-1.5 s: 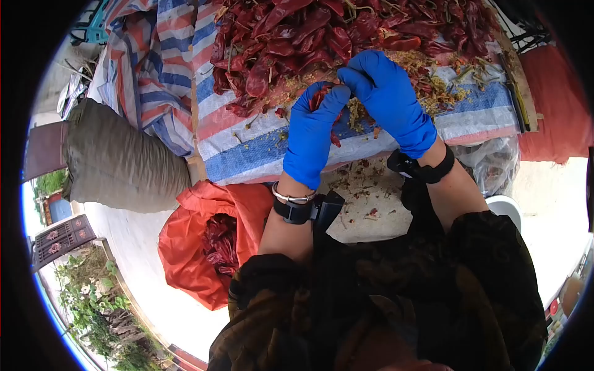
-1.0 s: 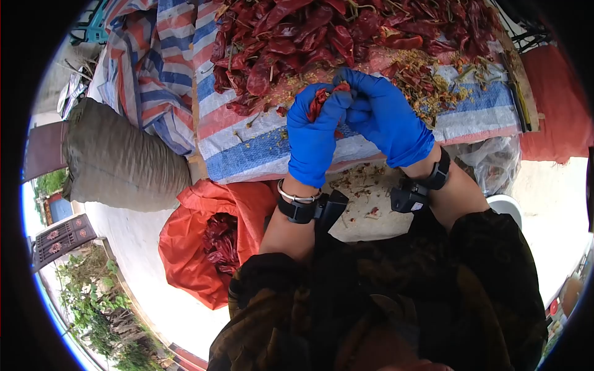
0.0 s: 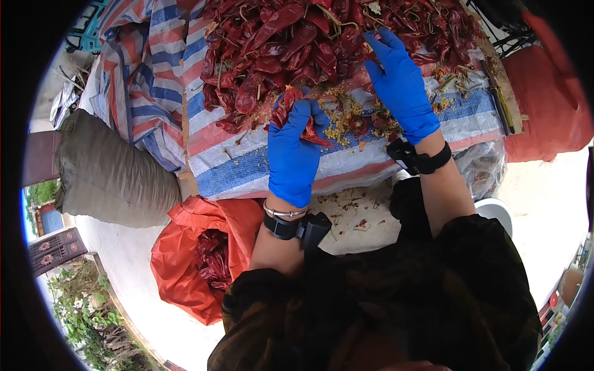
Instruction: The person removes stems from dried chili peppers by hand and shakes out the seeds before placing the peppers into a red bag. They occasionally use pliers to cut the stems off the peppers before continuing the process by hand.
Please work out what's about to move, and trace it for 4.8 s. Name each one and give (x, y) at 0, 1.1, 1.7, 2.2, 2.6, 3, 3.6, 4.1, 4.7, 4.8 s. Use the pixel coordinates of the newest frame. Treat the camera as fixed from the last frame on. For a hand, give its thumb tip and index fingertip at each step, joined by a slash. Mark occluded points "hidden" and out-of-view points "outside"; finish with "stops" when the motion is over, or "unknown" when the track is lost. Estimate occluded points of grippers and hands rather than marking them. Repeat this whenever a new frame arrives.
bunch of dried red chili peppers: (290, 109) (281, 110) (318, 114) (286, 112) (282, 110) (284, 113) (292, 113) stops
dried red chili with long stem: hidden hidden hidden hidden (348, 36) (327, 57) (309, 103) (325, 108) (322, 115) (322, 116)
left hand: (300, 106)/(303, 95) (297, 102)/(299, 92) (344, 117)/(329, 100) (311, 113)/(306, 100) (309, 108)/(301, 96) (313, 105)/(300, 92) (301, 118)/(307, 100) (324, 110)/(327, 104) (304, 117)/(323, 130) (304, 117)/(321, 130)
right hand: (364, 65)/(366, 42) (346, 81)/(334, 75) (337, 93)/(331, 94) (338, 91)/(334, 71) (348, 67)/(347, 39) (353, 63)/(339, 48) (332, 88)/(318, 65) (338, 96)/(329, 89) (344, 94)/(324, 100) (345, 93)/(327, 102)

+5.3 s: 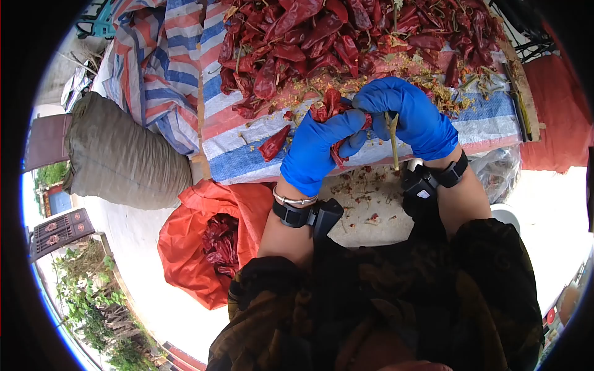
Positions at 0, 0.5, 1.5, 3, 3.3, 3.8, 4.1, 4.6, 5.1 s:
bunch of dried red chili peppers: (328, 107) (321, 102) (307, 129) (222, 243) hidden hidden hidden hidden hidden
dried red chili with long stem: (362, 121) (345, 121) hidden hidden hidden hidden hidden hidden hidden
left hand: (356, 113)/(359, 114) (334, 108)/(337, 118) (283, 117)/(305, 104) (248, 254)/(237, 246) (237, 242)/(222, 229) (413, 181)/(413, 164) (406, 191)/(407, 176) (379, 183)/(384, 175) (373, 172)/(383, 168)
right hand: (363, 111)/(352, 108) (357, 92)/(379, 117) (389, 88)/(395, 67) (412, 133)/(407, 122) (433, 118)/(429, 103) (464, 92)/(464, 75) (426, 111)/(405, 85) (424, 85)/(415, 69) (453, 86)/(441, 68)

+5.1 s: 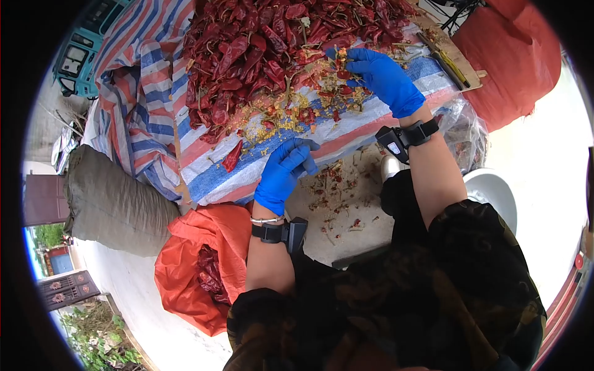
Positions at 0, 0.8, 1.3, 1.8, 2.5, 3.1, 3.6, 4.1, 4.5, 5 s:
glossy dried red chili: hidden hidden hidden hidden (368, 57) (337, 71) (283, 114) (280, 126) (263, 133) (233, 154)
left hand: (304, 151)/(314, 147) (313, 138)/(320, 135) (307, 140)/(316, 136) (312, 140)/(321, 136) (309, 140)/(318, 134) (293, 136)/(299, 125) (275, 131)/(272, 118) (287, 132)/(274, 119) (272, 141)/(261, 130) (233, 163)/(220, 156)
right hand: (351, 63)/(341, 55) (371, 68)/(367, 56) (378, 65)/(367, 49) (371, 82)/(350, 72) (414, 61)/(408, 39) (350, 66)/(333, 54) (300, 117)/(281, 88) (294, 123)/(280, 108) (310, 87)/(298, 70) (266, 119)/(254, 105)

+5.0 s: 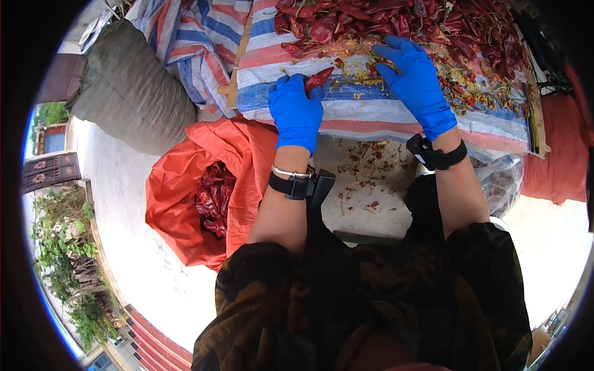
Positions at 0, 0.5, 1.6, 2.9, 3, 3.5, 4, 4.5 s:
short tapered dried red chili: (311, 82) (304, 82) (335, 75) (374, 102) (378, 105) (382, 122) (393, 112) (382, 103)
glossy dried red chili: (318, 80) (320, 66) (345, 67) (385, 92) (388, 94) (394, 109) (400, 100) (395, 93)
slender dark red dried chili: hidden hidden (423, 43) (398, 112) (399, 113) (405, 105) (407, 114) (409, 124)
left hand: (313, 89)/(302, 75) (335, 74)/(327, 60) (372, 67)/(374, 64) (401, 101)/(393, 86) (403, 104)/(395, 87) (404, 110)/(399, 96) (412, 111)/(404, 85) (416, 109)/(416, 100)
right hand: (381, 66)/(378, 46) (381, 57)/(376, 27) (442, 53)/(435, 34) (414, 84)/(417, 79) (412, 87)/(417, 82) (411, 86)/(400, 84) (416, 86)/(421, 81) (431, 107)/(428, 94)

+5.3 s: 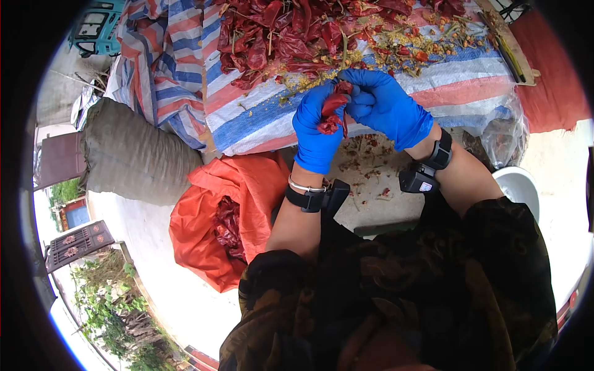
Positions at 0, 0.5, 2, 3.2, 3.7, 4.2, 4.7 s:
glossy dried red chili: (334, 103) (336, 102) (180, 204) hidden hidden hidden hidden
slender dark red dried chili: (344, 97) (358, 150) hidden hidden hidden hidden hidden
wrinkled dried red chili: hidden hidden hidden hidden hidden (396, 2) (387, 14)
left hand: (342, 102)/(333, 89) (367, 113)/(354, 91) (197, 198)/(188, 193) (227, 46)/(231, 30) (345, 82)/(352, 70) (332, 69)/(348, 59) (317, 57)/(338, 48)
right hand: (348, 74)/(342, 78) (366, 82)/(356, 80) (478, 35)/(472, 23) (389, 56)/(379, 39) (385, 61)/(381, 41) (418, 16)/outside (402, 22)/(398, 7)

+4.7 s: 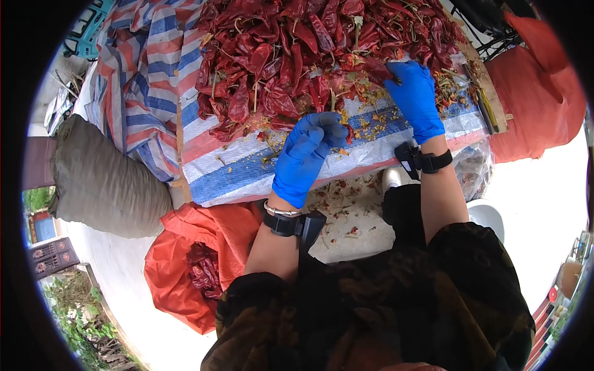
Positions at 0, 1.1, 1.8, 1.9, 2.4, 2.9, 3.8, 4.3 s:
wrinkled dried red chili: (379, 70) (335, 120) (332, 134) (335, 135) (334, 135) (332, 149) (297, 123) (299, 117)
left hand: (313, 131)/(332, 117) (341, 128)/(333, 117) (320, 119)/(329, 117) (327, 126)/(334, 120) (347, 138)/(345, 130) (322, 123)/(330, 155) (315, 120)/(313, 132) (320, 119)/(321, 115)
right hand: (392, 81)/(391, 64) (341, 112)/(336, 107) (337, 121)/(328, 114) (339, 120)/(331, 116) (349, 115)/(341, 121) (339, 122)/(331, 118) (391, 71)/(388, 48) (360, 81)/(361, 59)

